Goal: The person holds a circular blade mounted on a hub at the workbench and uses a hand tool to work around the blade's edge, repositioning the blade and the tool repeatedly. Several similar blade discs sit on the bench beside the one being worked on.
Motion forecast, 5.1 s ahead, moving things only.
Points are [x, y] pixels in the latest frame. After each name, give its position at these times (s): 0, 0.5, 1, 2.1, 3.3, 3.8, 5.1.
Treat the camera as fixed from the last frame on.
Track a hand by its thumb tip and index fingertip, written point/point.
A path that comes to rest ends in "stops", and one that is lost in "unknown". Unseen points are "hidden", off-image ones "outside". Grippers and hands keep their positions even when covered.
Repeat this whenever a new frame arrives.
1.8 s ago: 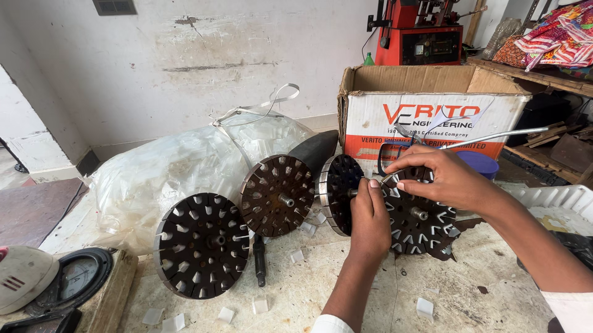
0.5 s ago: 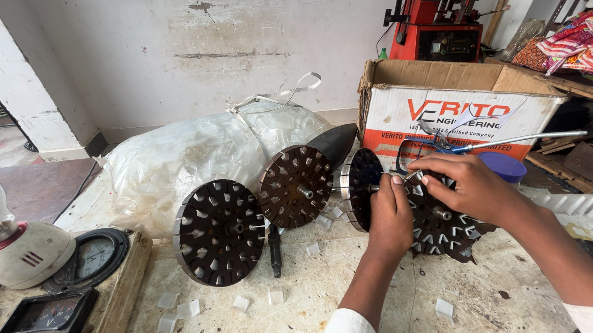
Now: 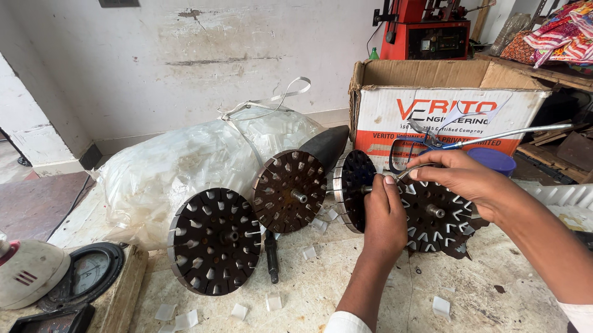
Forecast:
slotted metal disc with V-shaped white inserts: [434, 211] [431, 211] [428, 211] [426, 211] [428, 210] [428, 210] [422, 216]
left hand: [389, 175]/[397, 192] [387, 176]/[396, 191] [383, 176]/[392, 192] [381, 176]/[398, 185] [382, 177]/[400, 184] [393, 178]/[411, 177] [402, 186]/[405, 181]
right hand: [413, 175]/[407, 171] [410, 176]/[407, 173] [407, 178]/[406, 171] [405, 178]/[401, 171] [413, 176]/[405, 165] [422, 174]/[404, 164] [419, 162]/[412, 173]

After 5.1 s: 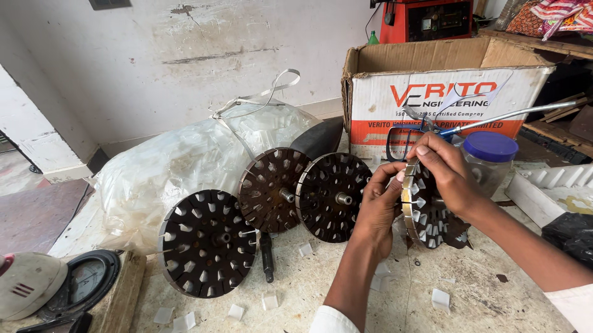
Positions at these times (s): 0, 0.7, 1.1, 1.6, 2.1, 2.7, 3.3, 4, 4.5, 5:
left hand: [404, 175]/[407, 169] [396, 171]/[401, 171] [393, 169]/[398, 169] [391, 172]/[394, 170] [378, 169]/[400, 164] [385, 166]/[395, 167] [391, 164]/[400, 170] [395, 159]/[406, 173] [388, 159]/[401, 173] [399, 172]/[397, 171]
right hand: [420, 149]/[414, 160] [413, 149]/[408, 160] [413, 150]/[409, 159] [410, 149]/[408, 161] [415, 146]/[409, 158] [410, 153]/[401, 160] [428, 170]/[422, 171] [423, 170]/[422, 164] [412, 173]/[409, 167] [404, 186]/[406, 148]

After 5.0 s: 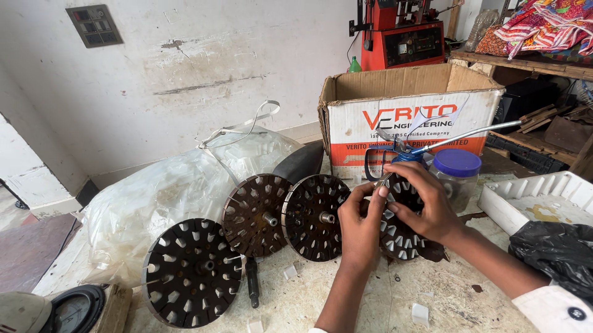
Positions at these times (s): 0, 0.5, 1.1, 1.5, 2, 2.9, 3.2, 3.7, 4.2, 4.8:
left hand: [383, 189]/[382, 189] [372, 189]/[368, 182] [376, 188]/[371, 190] [374, 189]/[371, 183] [375, 187]/[370, 186] [356, 183]/[372, 178] [364, 186]/[382, 181] [360, 188]/[375, 186] [362, 188]/[374, 183] [377, 191]/[369, 176]
right hand: [389, 203]/[388, 166] [379, 210]/[381, 168] [376, 213]/[382, 170] [375, 214]/[381, 169] [382, 211]/[382, 169] [383, 203]/[388, 170] [391, 203]/[388, 172] [393, 203]/[389, 174] [400, 193]/[396, 168] [410, 179]/[427, 172]

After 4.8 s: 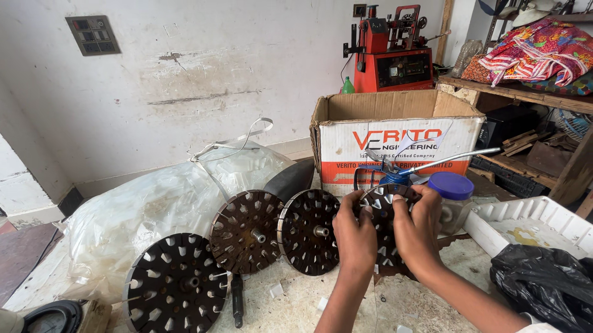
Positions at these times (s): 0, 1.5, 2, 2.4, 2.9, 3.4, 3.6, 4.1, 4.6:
left hand: [367, 209]/[359, 194] [355, 182]/[363, 182] [355, 185]/[362, 182] [357, 185]/[364, 181] [359, 190]/[365, 185] [357, 188]/[365, 183] [355, 190]/[365, 185] [356, 188]/[360, 182] [355, 191]/[361, 187]
right hand: [399, 198]/[415, 191] [382, 187]/[384, 196] [378, 189]/[375, 190] [375, 194]/[377, 192] [379, 186]/[381, 195] [382, 192]/[381, 194] [382, 190]/[381, 194] [382, 186]/[382, 196] [380, 189]/[379, 191]

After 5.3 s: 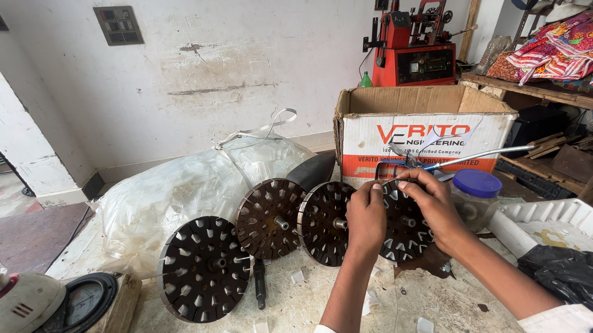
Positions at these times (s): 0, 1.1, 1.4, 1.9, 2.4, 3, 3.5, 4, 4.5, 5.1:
left hand: [374, 186]/[381, 188] [376, 187]/[386, 184] [378, 187]/[386, 184] [379, 189]/[379, 174] [381, 186]/[380, 177] [379, 187]/[382, 179] [373, 187]/[375, 177] [377, 187]/[382, 182] stops

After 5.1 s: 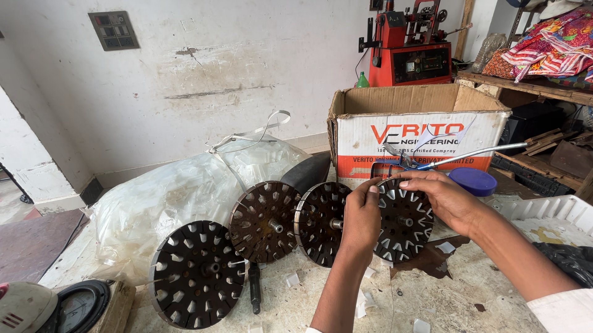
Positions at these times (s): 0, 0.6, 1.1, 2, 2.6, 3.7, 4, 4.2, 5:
left hand: [373, 185]/[379, 180] [374, 186]/[377, 183] [371, 186]/[377, 182] [367, 186]/[373, 184] [363, 187]/[369, 182] [364, 187]/[373, 181] [365, 186]/[372, 182] [365, 188]/[370, 182] [380, 193]/[365, 179]
right hand: [404, 186]/[394, 180] [405, 185]/[391, 179] [403, 185]/[389, 183] [397, 186]/[386, 184] [392, 189]/[379, 184] [392, 189]/[379, 175] [392, 188]/[378, 177] [392, 188]/[381, 184] [390, 187]/[387, 181]

